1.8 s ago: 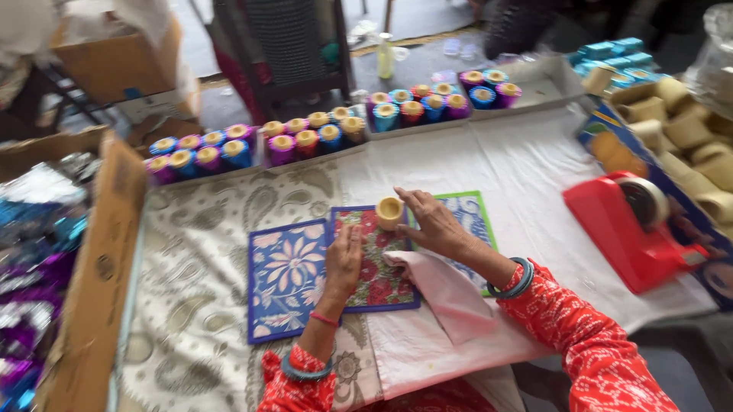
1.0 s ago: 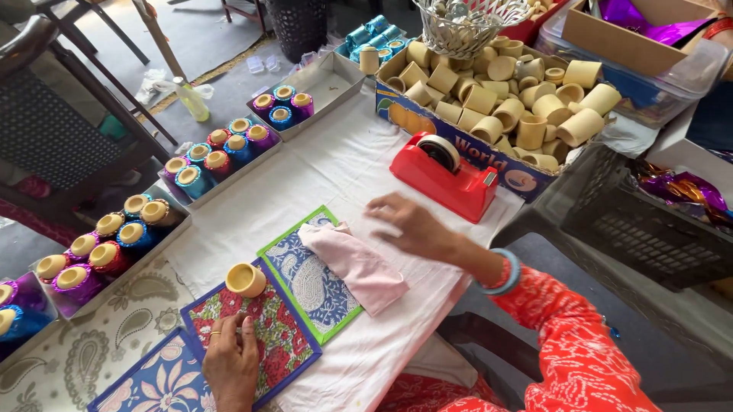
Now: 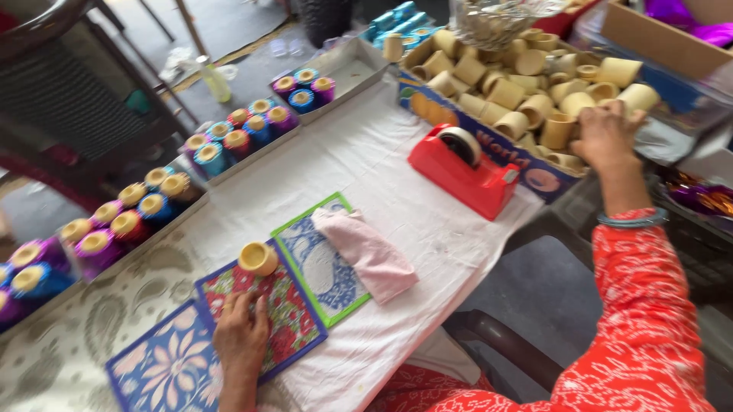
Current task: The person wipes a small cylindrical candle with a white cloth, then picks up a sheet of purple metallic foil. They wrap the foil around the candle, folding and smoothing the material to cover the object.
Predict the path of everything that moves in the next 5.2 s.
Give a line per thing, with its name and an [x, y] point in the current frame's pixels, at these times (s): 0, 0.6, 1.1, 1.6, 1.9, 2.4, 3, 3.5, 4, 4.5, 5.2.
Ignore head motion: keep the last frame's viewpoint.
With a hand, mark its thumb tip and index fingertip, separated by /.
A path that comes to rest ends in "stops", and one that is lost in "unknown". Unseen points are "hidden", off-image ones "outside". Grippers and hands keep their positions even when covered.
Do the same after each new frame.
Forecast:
pale pink-white cloth: [366, 252] [366, 252] [366, 252] [366, 252] [339, 270] [332, 314] [328, 322] [325, 324] stops
small cream cylindrical candle: hidden hidden [261, 288] [249, 289] [265, 289] [269, 292] [275, 296] [271, 297] [269, 298] [273, 297] [267, 298]
left hand: [260, 300]/[257, 297] [260, 295]/[267, 292] [253, 296]/[263, 279] [254, 295]/[247, 284] [265, 292]/[268, 289] [294, 304]/[277, 286] [272, 302]/[281, 289] [265, 298]/[282, 292] [257, 299]/[265, 286] [268, 299]/[277, 294] [262, 299]/[261, 290]
right hand: [576, 146]/[585, 122] [445, 147]/[462, 137] [266, 303]/[253, 283] [310, 252]/[291, 213] [297, 251]/[276, 239] [275, 284]/[268, 287] [276, 292]/[258, 286] [274, 301]/[255, 288] [269, 312]/[245, 288] [279, 300]/[257, 289] [271, 311]/[246, 287]

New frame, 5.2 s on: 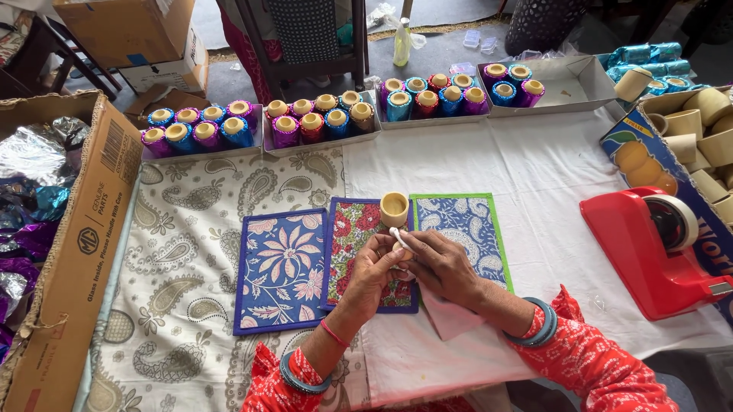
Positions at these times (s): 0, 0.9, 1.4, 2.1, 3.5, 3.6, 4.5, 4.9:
right hand: [405, 263]/[401, 231] [408, 259]/[406, 235] [406, 265]/[403, 234] [405, 263]/[401, 240] [413, 259]/[406, 240] [414, 250]/[409, 232] [408, 262]/[418, 251] [411, 268]/[406, 240]

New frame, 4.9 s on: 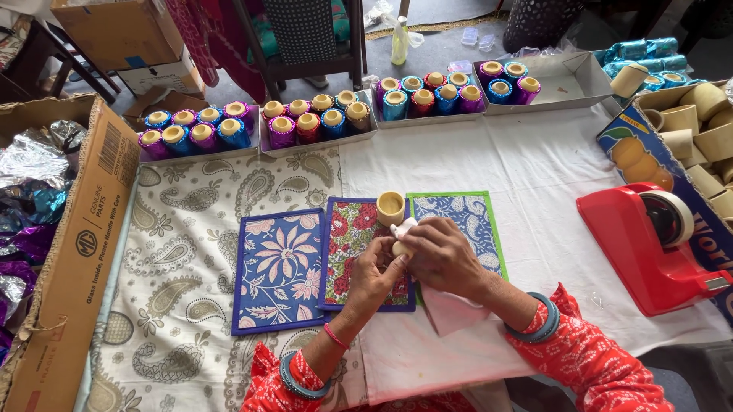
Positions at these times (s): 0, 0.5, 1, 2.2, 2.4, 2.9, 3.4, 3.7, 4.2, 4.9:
pale pink-white cloth: [447, 304] [456, 294] [451, 263] [448, 281] [448, 281] [462, 281] [457, 239] stops
small cream cylindrical candle: [401, 248] [427, 230] [463, 200] [429, 196] [433, 200] stops
left hand: [406, 256]/[401, 245] [438, 292]/[421, 246] [431, 320]/[445, 283] [390, 239]/[376, 212] [397, 226]/[371, 190] [396, 216]/[371, 180] [297, 273]/[282, 247] [233, 316]/[218, 289] [205, 269]/[195, 249] [286, 276]/[281, 258]
right hand: [408, 266]/[402, 238] [420, 233]/[429, 229] [463, 194]/[457, 193] [431, 208]/[434, 190] [419, 236]/[422, 212] [437, 232]/[436, 218] [383, 281]/[373, 262] [326, 297]/[312, 277] [335, 280]/[327, 268] [332, 278]/[328, 265]

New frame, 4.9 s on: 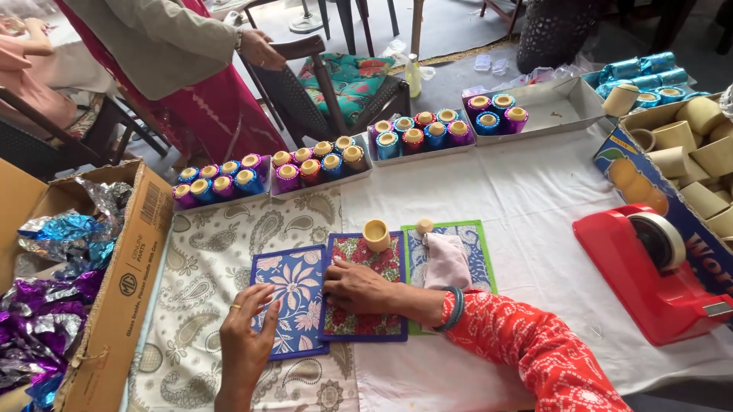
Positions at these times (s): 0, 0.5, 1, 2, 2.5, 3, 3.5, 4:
purple metallic foil sheet: hidden hidden hidden outside outside [155, 294] [252, 322] [284, 298]
left hand: [277, 303]/[273, 287] [131, 367]/[119, 355] outside outside outside [243, 309]/[237, 306] [297, 327]/[289, 319] [205, 305]/[207, 283]
right hand: [327, 303]/[324, 291] [331, 306]/[316, 297] [327, 302]/[321, 291] [324, 300]/[317, 290] [326, 301]/[317, 291] [321, 306]/[310, 281] [310, 321]/[295, 303] [322, 297]/[314, 287]

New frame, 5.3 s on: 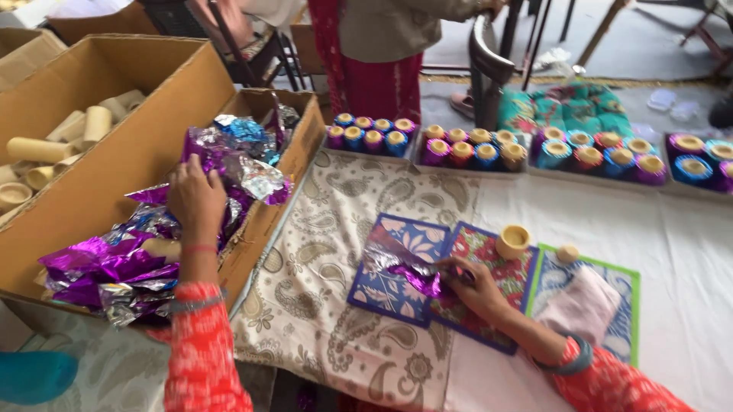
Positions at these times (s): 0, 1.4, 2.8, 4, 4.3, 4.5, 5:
purple metallic foil sheet: [401, 263] [442, 253] [478, 261] [486, 286] [475, 281] [484, 277] [485, 274]
torn purple and silver foil remnant: [235, 168] [286, 186] stops
left hand: [214, 169]/[194, 155] [409, 224]/[417, 229] [413, 237]/[408, 247] [451, 265]/[454, 265] [434, 245]/[440, 252] [428, 238]/[436, 239] [452, 270]/[449, 267]
right hand: [443, 277]/[437, 265] [477, 291]/[472, 279] [506, 280]/[508, 250] [491, 283]/[499, 255] [484, 296]/[485, 277] [479, 292]/[490, 264] [484, 287]/[499, 250]

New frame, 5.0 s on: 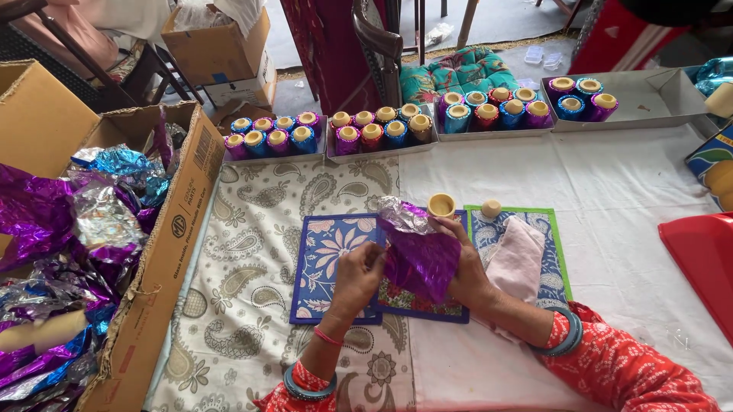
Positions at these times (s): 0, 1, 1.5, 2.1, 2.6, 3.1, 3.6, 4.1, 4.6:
purple metallic foil sheet: [418, 250] [410, 277] [424, 264] [418, 267] [417, 270] [426, 273] [423, 281] stops
left hand: [388, 255]/[384, 253] [398, 268]/[390, 252] [385, 246]/[388, 259] [399, 254]/[396, 256] [398, 256]/[403, 264] [409, 273]/[407, 256] [408, 277]/[404, 242] stops
right hand: [420, 263]/[423, 223] [412, 325]/[415, 256] [428, 267]/[425, 249] [417, 285]/[411, 278] [416, 272]/[412, 269] [427, 255]/[422, 256] [419, 270]/[416, 258] [418, 276]/[416, 256] [417, 278]/[416, 264]

